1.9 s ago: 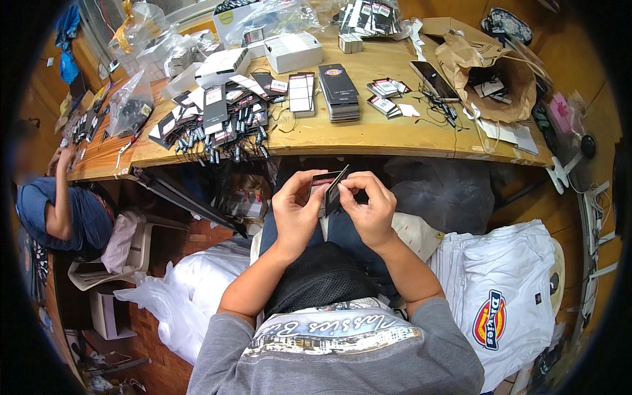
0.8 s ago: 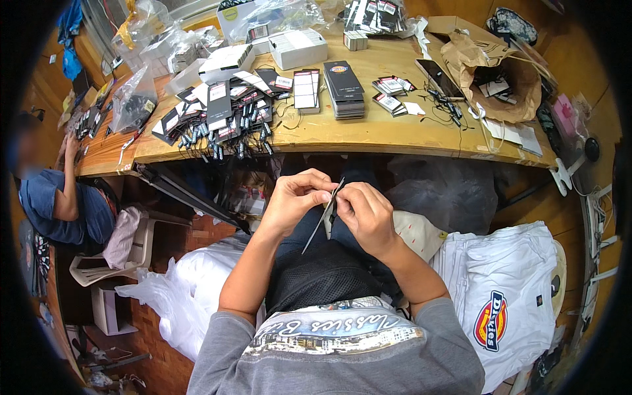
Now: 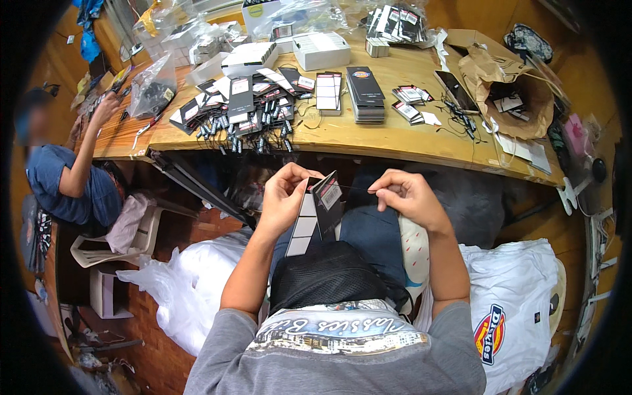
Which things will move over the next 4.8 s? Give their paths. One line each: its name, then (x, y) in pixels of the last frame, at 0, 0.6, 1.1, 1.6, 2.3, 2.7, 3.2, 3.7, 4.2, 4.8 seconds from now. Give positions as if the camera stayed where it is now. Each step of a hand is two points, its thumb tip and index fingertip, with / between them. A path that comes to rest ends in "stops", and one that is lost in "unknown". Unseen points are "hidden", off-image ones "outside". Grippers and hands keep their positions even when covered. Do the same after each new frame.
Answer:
bunch of black and white hang tags with string: (316, 212) (328, 198) (334, 195) (304, 182) (379, 209) (343, 196) (341, 201) (339, 209) (352, 207) (195, 111)
left hand: (313, 178)/(311, 180) (321, 181)/(315, 184) (338, 172)/(336, 164) (294, 160)/(296, 155) (377, 188)/(376, 189) (353, 187)/(355, 186) (356, 182)/(358, 168) (359, 189)/(356, 167) (351, 199)/(367, 192) (184, 108)/(202, 97)
right hand: (379, 194)/(372, 190) (397, 141)/(388, 131) (392, 127)/(381, 120) (451, 131)/(447, 127) (400, 103)/(388, 100) (382, 181)/(380, 169) (376, 179)/(372, 169) (376, 188)/(374, 178) (372, 179)/(366, 169) (284, 193)/(265, 178)

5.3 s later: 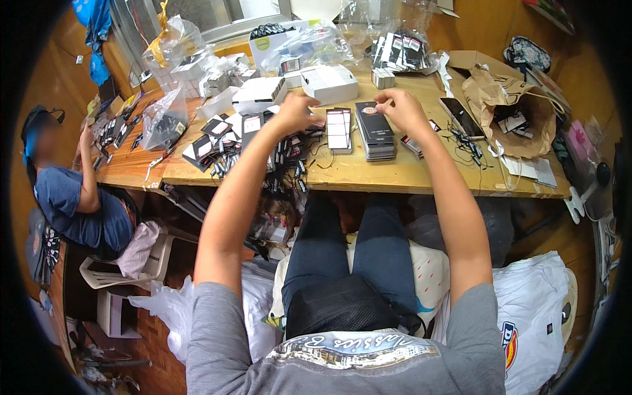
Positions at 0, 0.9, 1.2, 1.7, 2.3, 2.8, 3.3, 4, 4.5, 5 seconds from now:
black Dickies hang tag: (374, 122) (369, 109) (360, 129) (379, 161) (392, 210) (389, 225) (420, 231) (368, 247) (350, 242) (348, 222)
small barcode tag with red stripe: hidden hidden hidden hidden (388, 190) (387, 206) (434, 218) (378, 229) (352, 216) (361, 217)
black tag string with plastic seal: hidden hidden hidden hidden hidden (476, 150) (437, 192) (392, 208) (388, 221) (384, 235)
left hand: (319, 121)/(314, 104) (359, 82)/(355, 90) (349, 97)/(348, 105) (360, 129)/(361, 136) (378, 185)/(372, 195) (378, 202)/(380, 200) (423, 211)/(417, 210) (370, 230)/(371, 228) (345, 213)/(347, 206) (355, 216)/(349, 203)
right hand: (375, 113)/(375, 102) (377, 81)/(380, 81) (408, 126)/(423, 117) (409, 119)/(420, 114) (433, 167)/(436, 168) (486, 148)/(486, 151) (448, 183)/(448, 183) (468, 179)/(460, 177) (452, 196)/(446, 190) (372, 218)/(372, 211)

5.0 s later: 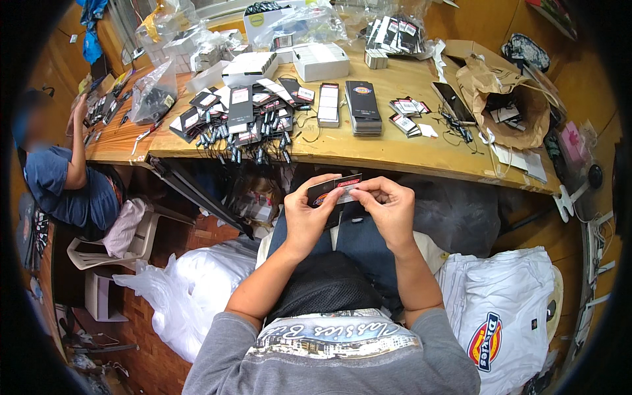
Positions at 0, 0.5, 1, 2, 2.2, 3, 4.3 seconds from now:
black Dickies hang tag: (333, 193) (336, 192) (340, 197) (356, 192) (355, 193) (354, 197) (333, 219)
black tag string with plastic seal: (370, 210) (365, 224) hidden hidden hidden hidden (356, 205)
left hand: (340, 189)/(335, 175) (341, 191)/(340, 177) (339, 200)/(343, 188) (344, 203)/(353, 180) (342, 204)/(360, 179) (340, 203)/(351, 190) (335, 194)/(333, 193)
right hand: (358, 191)/(358, 184) (357, 194)/(361, 192) (358, 197)/(364, 197) (366, 194)/(372, 192) (367, 188)/(374, 187) (361, 201)/(369, 199) (349, 207)/(353, 188)

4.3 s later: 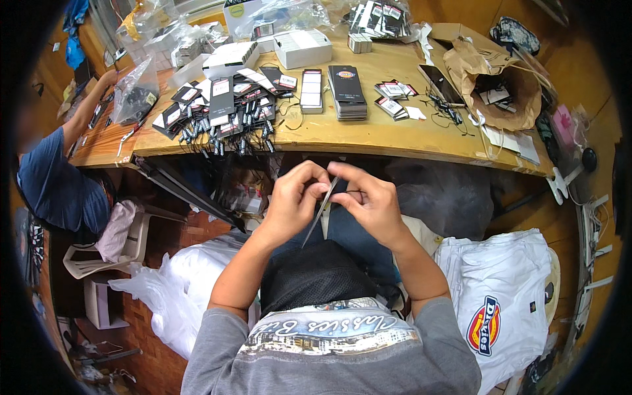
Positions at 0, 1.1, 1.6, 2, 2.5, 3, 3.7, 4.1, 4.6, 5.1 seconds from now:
black Dickies hang tag: (321, 207) (327, 215) (324, 235) (324, 221) (323, 225) (236, 83) hidden hidden hidden hidden
black Dickies hang tag: (347, 85) (347, 85) (347, 85) (347, 85) (347, 85) (347, 85) (347, 87) (347, 81) (339, 69) (342, 107)
black tag string with plastic seal: (344, 193) (361, 189) (357, 185) (355, 191) (340, 201) (287, 107) hidden hidden hidden hidden
left hand: (321, 182)/(320, 181) (330, 179)/(336, 176) (343, 187)/(335, 172) (347, 191)/(336, 173) (327, 208)/(344, 180) (227, 93)/(230, 88) (315, 98)/(311, 65) (312, 96)/(316, 66) (316, 48)/(314, 38) (331, 82)/(329, 77)
right hand: (337, 195)/(339, 175) (368, 188)/(368, 176) (366, 184)/(364, 174) (365, 189)/(363, 182) (353, 195)/(352, 186) (332, 131)/(328, 124) (352, 90)/(357, 68) (352, 76)/(359, 55) (347, 53)/(353, 40) (392, 90)/(411, 86)

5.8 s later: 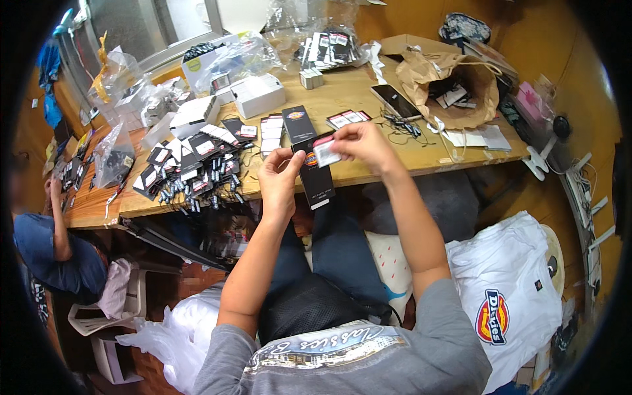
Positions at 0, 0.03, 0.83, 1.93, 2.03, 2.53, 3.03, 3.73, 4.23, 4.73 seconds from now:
black Dickies hang tag: (316, 175) (318, 175) (315, 197) (317, 246) (313, 253) (298, 254) (295, 226) (300, 228) (298, 217) (304, 223)
small barcode tag with red stripe: (326, 150) (322, 155) (316, 184) (324, 232) (318, 237) (303, 241) (301, 216) (304, 219) (306, 221) hidden
black tag string with plastic seal: hidden hidden (408, 115) hidden hidden (346, 202) (334, 237) hidden hidden hidden
left hand: (302, 153)/(297, 153) (305, 154)/(299, 153) (302, 177)/(300, 173) (311, 216)/(316, 209) (303, 219)/(310, 215) (290, 228)/(287, 226) (288, 212)/(276, 207) (302, 226)/(303, 216) (293, 224)/(292, 206) (289, 227)/(303, 207)
right hand: (332, 148)/(336, 143) (329, 151)/(335, 145) (411, 103)/(412, 101) (334, 215)/(322, 201) (330, 217)/(324, 209) (425, 166)/(413, 160) (319, 220)/(320, 215) (317, 216)/(321, 218) (319, 220)/(322, 219) (319, 216)/(323, 214)

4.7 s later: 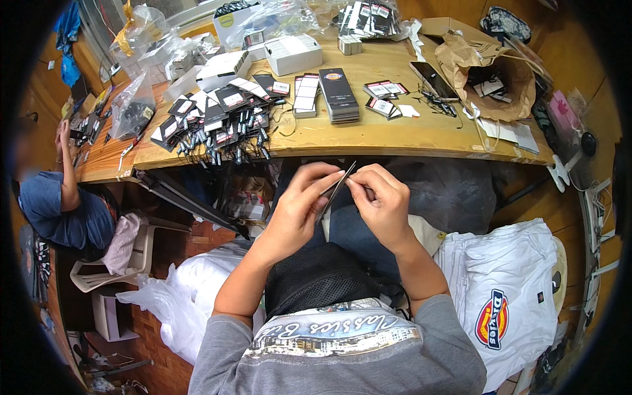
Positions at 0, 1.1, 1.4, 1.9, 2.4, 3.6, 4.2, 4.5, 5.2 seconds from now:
black Dickies hang tag: (336, 191) (323, 197) (303, 204) (316, 223) (323, 211) (325, 237) (279, 193) (238, 76) hidden
small barcode tag with red stripe: hidden hidden (304, 193) (314, 200) (325, 208) (331, 231) (263, 165) hidden hidden
black tag string with plastic seal: hidden hidden hidden hidden (357, 200) (349, 208) (309, 150) hidden hidden
left hand: (318, 193)/(337, 173) (320, 189)/(320, 188) (291, 178)/(293, 178) (300, 176)/(303, 181) (304, 176)/(309, 172) (347, 209)/(336, 181) (263, 161)/(265, 155) (233, 63)/(242, 56) (303, 96)/(305, 65)
right hand: (352, 185)/(357, 183) (334, 201)/(338, 197) (349, 196)/(345, 189) (341, 206)/(336, 198) (360, 204)/(352, 194) (355, 206)/(352, 203) (322, 148)/(324, 144) (294, 103)/(293, 98) (340, 96)/(335, 70)

